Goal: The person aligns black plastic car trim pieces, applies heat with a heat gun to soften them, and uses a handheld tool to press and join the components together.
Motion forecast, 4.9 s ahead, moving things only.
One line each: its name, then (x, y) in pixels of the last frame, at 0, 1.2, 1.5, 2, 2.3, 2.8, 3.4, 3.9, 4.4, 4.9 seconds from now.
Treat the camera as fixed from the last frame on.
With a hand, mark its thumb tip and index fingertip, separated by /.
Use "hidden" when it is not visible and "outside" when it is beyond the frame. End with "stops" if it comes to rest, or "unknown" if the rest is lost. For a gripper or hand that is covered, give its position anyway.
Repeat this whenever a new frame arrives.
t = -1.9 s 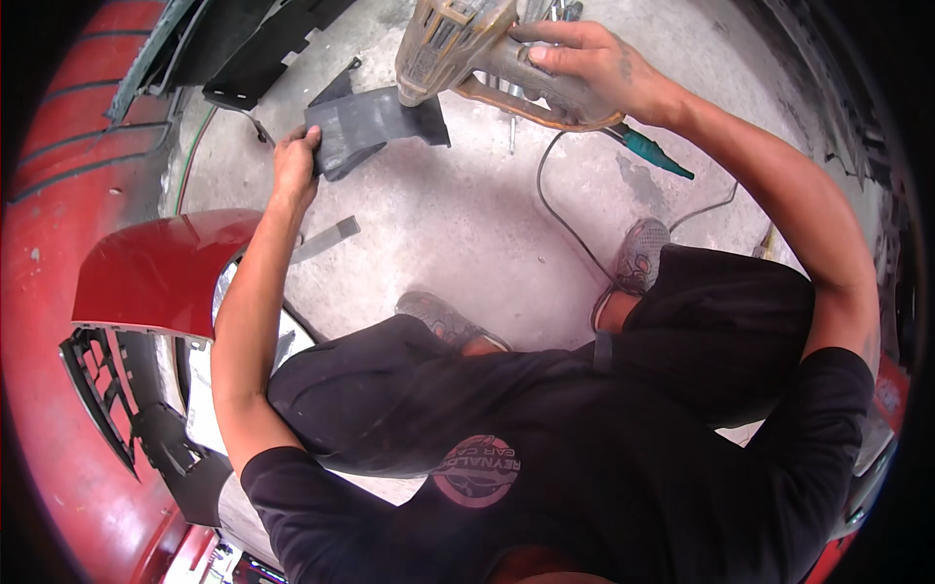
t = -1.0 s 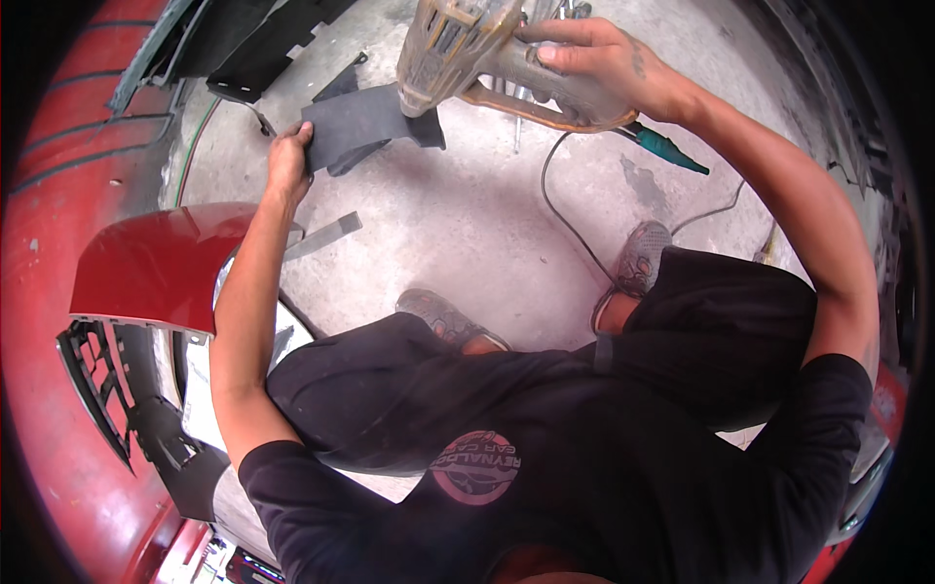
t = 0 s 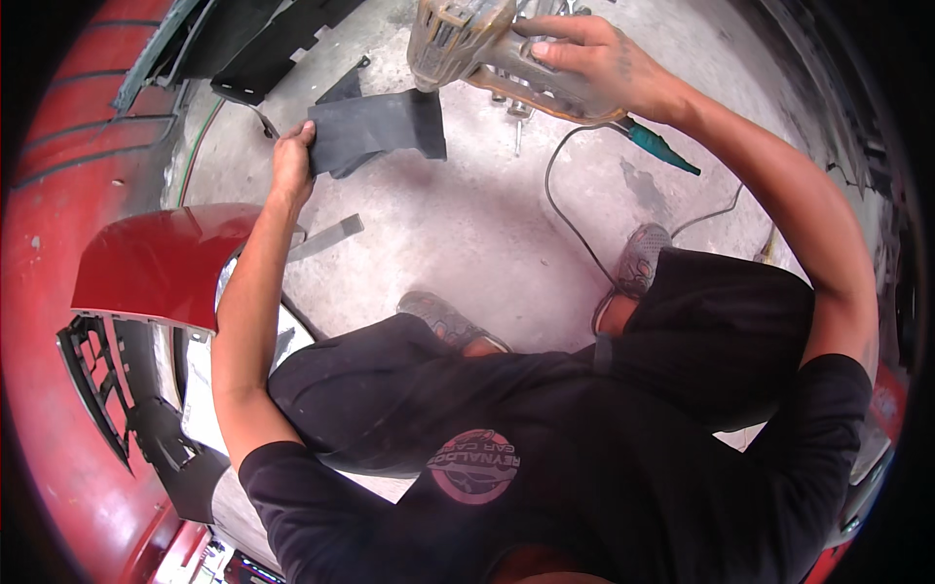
corded heat gun: (485, 44) (513, 188) (524, 187) stops
black plastic trim piece: (377, 127) (408, 99) (431, 100) (446, 18) outside (439, 19) (429, 34) (436, 30) (451, 31) (468, 43)
left hand: (312, 121)/(325, 118) (313, 101)/(325, 94) (328, 97)/(338, 83) (393, 15)/outside outside (376, 25)/(357, 39) (360, 26)/(350, 37) (365, 32)/(352, 42) (425, 36)/(379, 50) (438, 37)/(407, 71)
right hand: (531, 53)/(513, 32) (559, 189)/(529, 172) (520, 72)/(507, 25) outside outside outside (470, 25)/outside (486, 4)/outside outside outside

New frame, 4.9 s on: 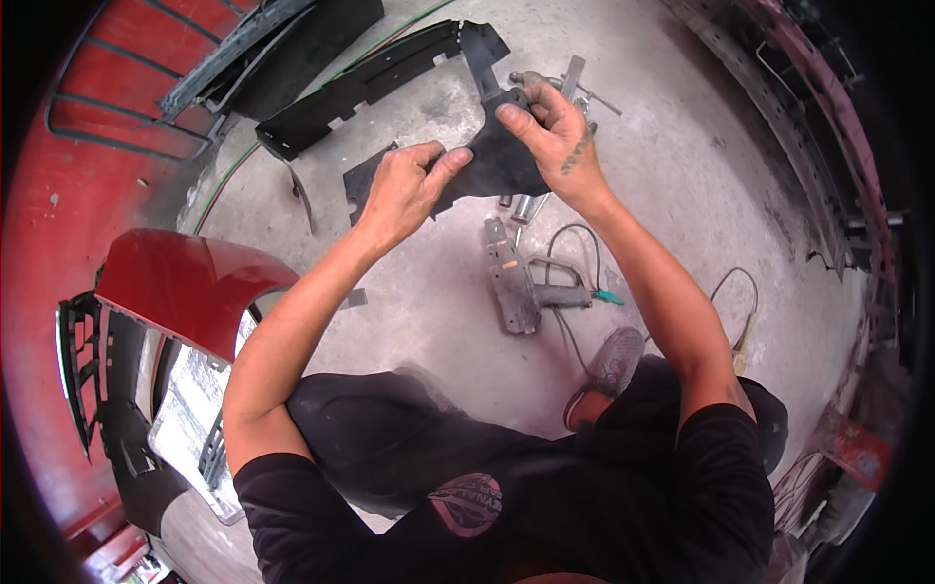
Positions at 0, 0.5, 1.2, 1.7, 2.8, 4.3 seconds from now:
black plastic trim piece: (489, 164) (479, 183) (487, 178) (424, 223) (419, 279) (413, 298)
long screwdriver with red and black handle: (533, 150) (533, 150) (533, 150) (533, 150) (532, 160) (444, 242)
left hand: (466, 153)/(434, 175) (470, 160)/(440, 183) (457, 189)/(441, 192) (400, 212)/(397, 219) (386, 288)/(391, 279) (395, 293)/(397, 290)
right hand: (494, 114)/(507, 107) (482, 148)/(509, 139) (516, 111)/(511, 115) (508, 222)/(508, 206) (535, 150)/(543, 140) (442, 265)/(443, 266)

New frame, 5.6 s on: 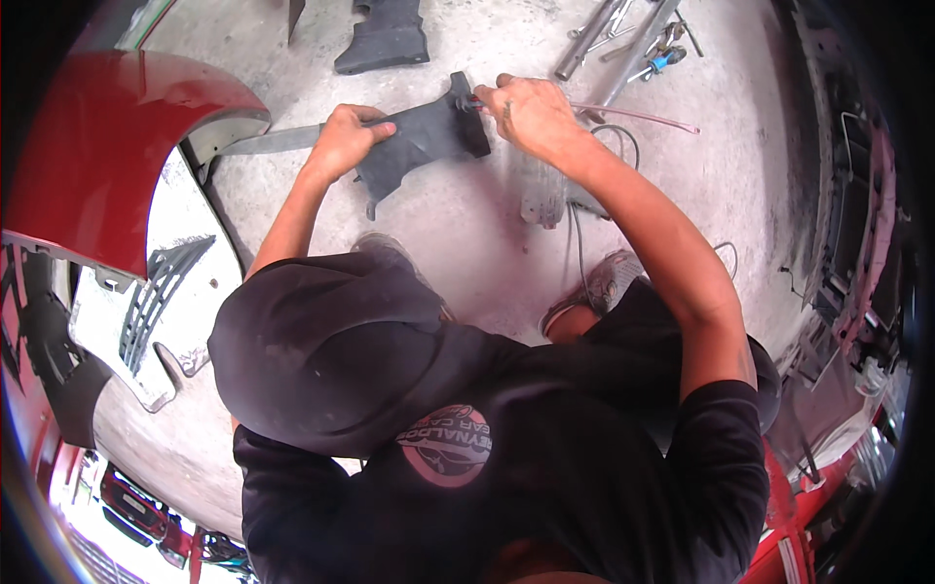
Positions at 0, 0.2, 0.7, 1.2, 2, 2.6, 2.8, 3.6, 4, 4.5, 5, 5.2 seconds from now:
black plastic trim piece: (421, 139) (422, 139) (414, 145) (409, 149) (432, 111) (438, 105) (432, 116) (440, 113) (448, 118) (439, 114) (449, 70) (442, 73)
long screwdriver with red and black handle: (526, 102) (521, 88) (498, 84) (488, 86) (530, 91) (544, 72) (532, 77) (521, 101) (542, 66) (551, 65) (569, 55) (575, 47)
left hand: (391, 127)/(384, 122) (390, 130)/(385, 127) (394, 134)/(390, 129) (391, 139)/(385, 131) (390, 124)/(389, 113) (392, 140)/(396, 122) (408, 137)/(391, 121) (416, 127)/(380, 134) (398, 125)/(383, 139) (373, 103)/(389, 99) (379, 102)/(383, 78) (371, 93)/(377, 96)
right hand: (501, 110)/(496, 105) (486, 105)/(480, 105) (457, 112)/(455, 119) (446, 118)/(446, 119) (515, 100)/(515, 81) (499, 79)/(494, 74) (494, 88)/(497, 88) (498, 111)/(498, 109) (507, 79)/(503, 71) (513, 81)/(508, 72) (530, 56)/(533, 69) (532, 50)/(534, 66)

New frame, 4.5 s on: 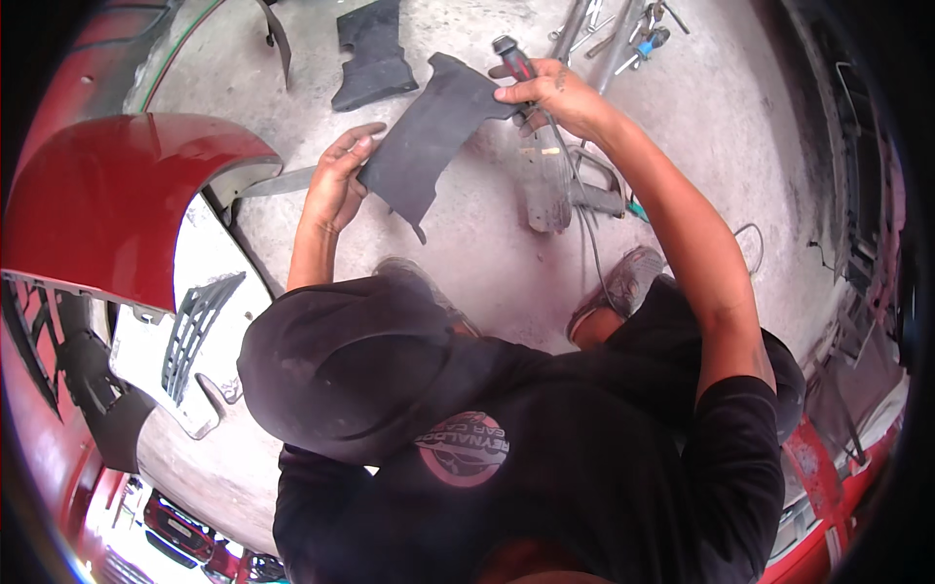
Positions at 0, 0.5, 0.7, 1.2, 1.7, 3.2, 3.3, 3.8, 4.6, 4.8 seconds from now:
black plastic trim piece: (432, 137) (433, 94) (427, 99) (431, 113) (424, 132) (376, 169) (376, 166) (377, 163) (360, 137) (396, 79)
long screwdriver with red and black handle: (523, 73) (539, 60) (538, 51) (516, 64) (489, 87) (425, 131) (426, 126) (428, 122) (441, 95) (485, 45)
left hand: (369, 136)/(386, 130) (372, 135)/(374, 111) (366, 127)/(374, 128) (358, 120)/(369, 131) (361, 131)/(373, 149) (353, 124)/(377, 133) (352, 123)/(376, 132) (350, 120)/(381, 125) (382, 141)/(400, 145) (363, 133)/(389, 134)
right hand: (496, 95)/(493, 86) (507, 67)/(515, 79) (504, 61)/(513, 76) (498, 90)/(507, 92) (479, 109)/(490, 104) (409, 167)/(407, 133) (411, 162)/(410, 130) (409, 161)/(411, 123) (417, 128)/(415, 101) (439, 76)/(446, 65)

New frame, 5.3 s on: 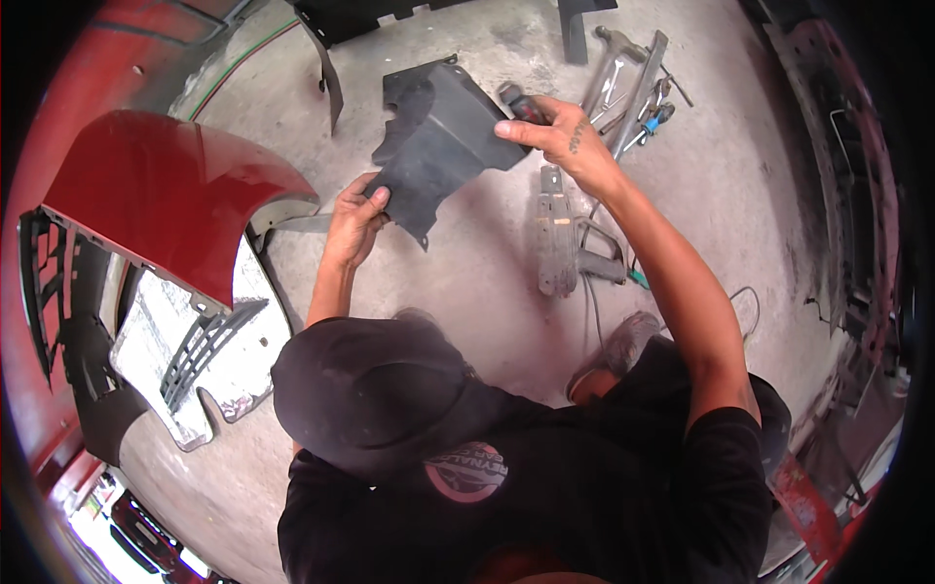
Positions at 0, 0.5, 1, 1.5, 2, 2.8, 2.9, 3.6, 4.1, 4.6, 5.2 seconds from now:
black plastic trim piece: (441, 149) (450, 173) (454, 178) (464, 193) (461, 236) (459, 250) (460, 251) (436, 220) (448, 227) stops
long screwdriver with red and black handle: (529, 111) (526, 126) (524, 130) (526, 132) (494, 181) (491, 200) (490, 201) (531, 150) (520, 182) (507, 183) (519, 182)
left hand: (386, 188)/(393, 174) (397, 188)/(412, 171) (408, 198)/(419, 179) (420, 203)/(412, 180) (455, 216)/(449, 218) (465, 225)/(453, 228) (463, 224)/(450, 228) (399, 237)/(398, 237) (430, 229)/(432, 230) (431, 238)/(434, 238) (429, 237)/(433, 235)
right hand: (499, 130)/(513, 127) (496, 163)/(521, 127) (494, 165)/(534, 140) (498, 157)/(508, 146) (472, 206)/(474, 186) (470, 215)/(476, 207) (470, 214)/(475, 206) (503, 150)/(523, 156) (484, 200)/(488, 198) (469, 208)/(464, 207) (478, 205)/(475, 201)

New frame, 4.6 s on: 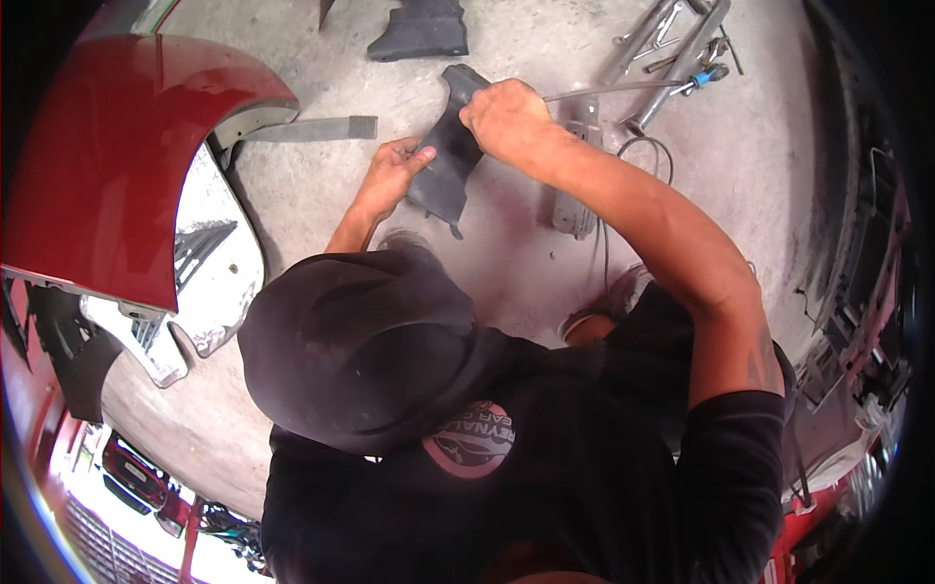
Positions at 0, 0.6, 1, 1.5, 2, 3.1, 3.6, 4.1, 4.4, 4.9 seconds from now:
black plastic trim piece: (449, 149) (450, 144) (463, 144) (455, 152) (458, 145) (458, 124) (479, 122) (487, 118) (480, 123) (456, 96)
long screwdriver with red and black handle: (533, 101) (547, 102) (565, 103) (536, 109) (560, 96) (594, 61) (569, 67) (589, 62) (581, 64) (579, 37)
left hand: (432, 152)/(434, 150) (429, 150)/(433, 147) (439, 150)/(443, 143) (442, 157)/(445, 148) (441, 148)/(441, 135) (422, 140)/(429, 119) (439, 130)/(443, 108) (440, 134)/(447, 122) (436, 132)/(449, 125) (430, 122)/(462, 113)
right hand: (484, 123)/(478, 121) (495, 121)/(491, 115) (537, 113)/(540, 109) (495, 133)/(490, 132) (513, 118)/(510, 115) (574, 83)/(573, 74) (545, 90)/(543, 84) (569, 92)/(548, 75) (557, 94)/(547, 86) (544, 47)/(550, 51)

